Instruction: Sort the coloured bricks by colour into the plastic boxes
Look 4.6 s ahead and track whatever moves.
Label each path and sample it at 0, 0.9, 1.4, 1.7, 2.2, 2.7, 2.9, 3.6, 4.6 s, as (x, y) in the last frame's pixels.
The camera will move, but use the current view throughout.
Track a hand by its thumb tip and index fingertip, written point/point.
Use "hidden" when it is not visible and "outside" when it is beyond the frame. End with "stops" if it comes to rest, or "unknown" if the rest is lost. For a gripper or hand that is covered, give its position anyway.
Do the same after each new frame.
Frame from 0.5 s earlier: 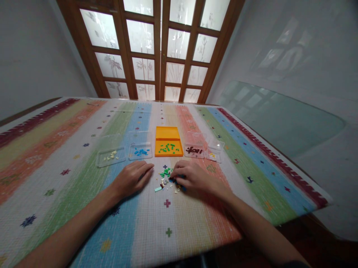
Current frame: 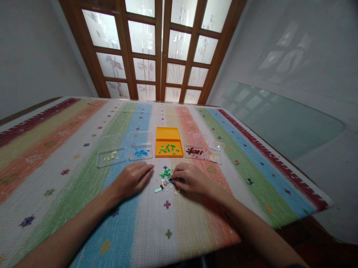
small brown brick: (170, 180) (197, 152) hidden hidden hidden hidden hidden hidden hidden
small brown brick: hidden hidden hidden hidden hidden (168, 176) (169, 177) (182, 159) hidden
right hand: (174, 182)/(171, 184) (197, 152)/(195, 152) (196, 153)/(190, 152) (173, 174)/(170, 175) (172, 176)/(169, 178) (171, 177)/(168, 178) (172, 177)/(169, 179) (184, 161)/(181, 162) (191, 160)/(187, 160)

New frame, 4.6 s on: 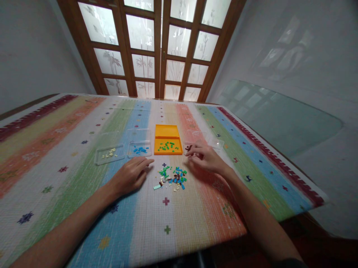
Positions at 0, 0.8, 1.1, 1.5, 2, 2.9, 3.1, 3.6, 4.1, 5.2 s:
small brown brick: hidden (176, 177) (176, 177) (176, 177) (174, 176) (172, 178) (172, 178) (172, 178) (181, 160) (199, 145)
right hand: (190, 157)/(186, 158) (185, 175)/(182, 176) (186, 175)/(182, 177) (184, 181)/(181, 180) (178, 177)/(173, 179) (180, 179)/(170, 182) (179, 178)/(172, 182) (178, 179)/(174, 181) (180, 161)/(179, 160) (198, 145)/(196, 146)

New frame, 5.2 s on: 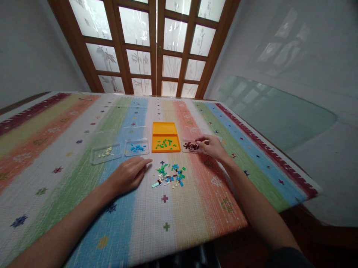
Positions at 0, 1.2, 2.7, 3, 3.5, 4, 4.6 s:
small green brick: hidden (169, 163) (169, 140) (169, 142) (169, 141) hidden hidden
right hand: (196, 142)/(194, 143) (172, 163)/(168, 163) (172, 142)/(170, 142) (173, 143)/(168, 144) (172, 142)/(167, 141) (177, 144)/(173, 146) (182, 182)/(175, 185)

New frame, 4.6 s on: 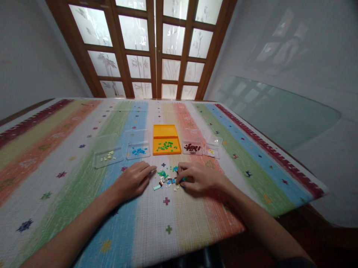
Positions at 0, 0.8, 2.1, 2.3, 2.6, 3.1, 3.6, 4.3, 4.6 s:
small yellow brick: hidden hidden hidden hidden hidden (203, 141) (217, 147) hidden hidden
left hand: (150, 175)/(158, 171) (149, 175)/(157, 172) (148, 173)/(154, 170) (148, 173)/(155, 169) (147, 172)/(153, 170) (147, 172)/(154, 168) (147, 173)/(155, 168) (148, 172)/(157, 165) (147, 170)/(156, 162)
right hand: (184, 184)/(177, 187) (179, 181)/(177, 183) (155, 178)/(156, 178) (155, 178)/(157, 178) (156, 174)/(154, 175) (201, 145)/(201, 145) (217, 147)/(215, 149) (209, 144)/(207, 147) (167, 166)/(165, 167)

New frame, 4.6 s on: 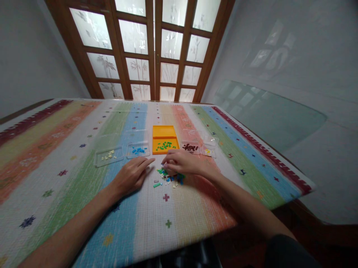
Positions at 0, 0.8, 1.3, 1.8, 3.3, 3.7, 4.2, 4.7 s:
left hand: (147, 168)/(156, 161) (148, 169)/(155, 163) (150, 170)/(158, 165) (153, 168)/(159, 165) (160, 178)/(160, 178) (166, 185)/(165, 179) (165, 181)/(165, 178) (163, 176)/(164, 180)
right hand: (166, 165)/(165, 165) (169, 154)/(169, 155) (205, 145)/(203, 141) (205, 149)/(199, 148) (187, 166)/(186, 169) stops

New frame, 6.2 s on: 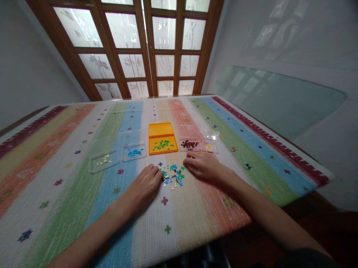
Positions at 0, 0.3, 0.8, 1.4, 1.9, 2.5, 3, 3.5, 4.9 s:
small blue brick: hidden hidden hidden hidden hidden (155, 179) (156, 179) (141, 154) hidden
left hand: (157, 179)/(161, 184) (151, 172)/(154, 176) (103, 154)/(103, 155) (106, 154)/(106, 156) (104, 154)/(104, 155) (112, 148)/(114, 142) (151, 180)/(158, 182) (137, 156)/(141, 156) (149, 167)/(156, 165)

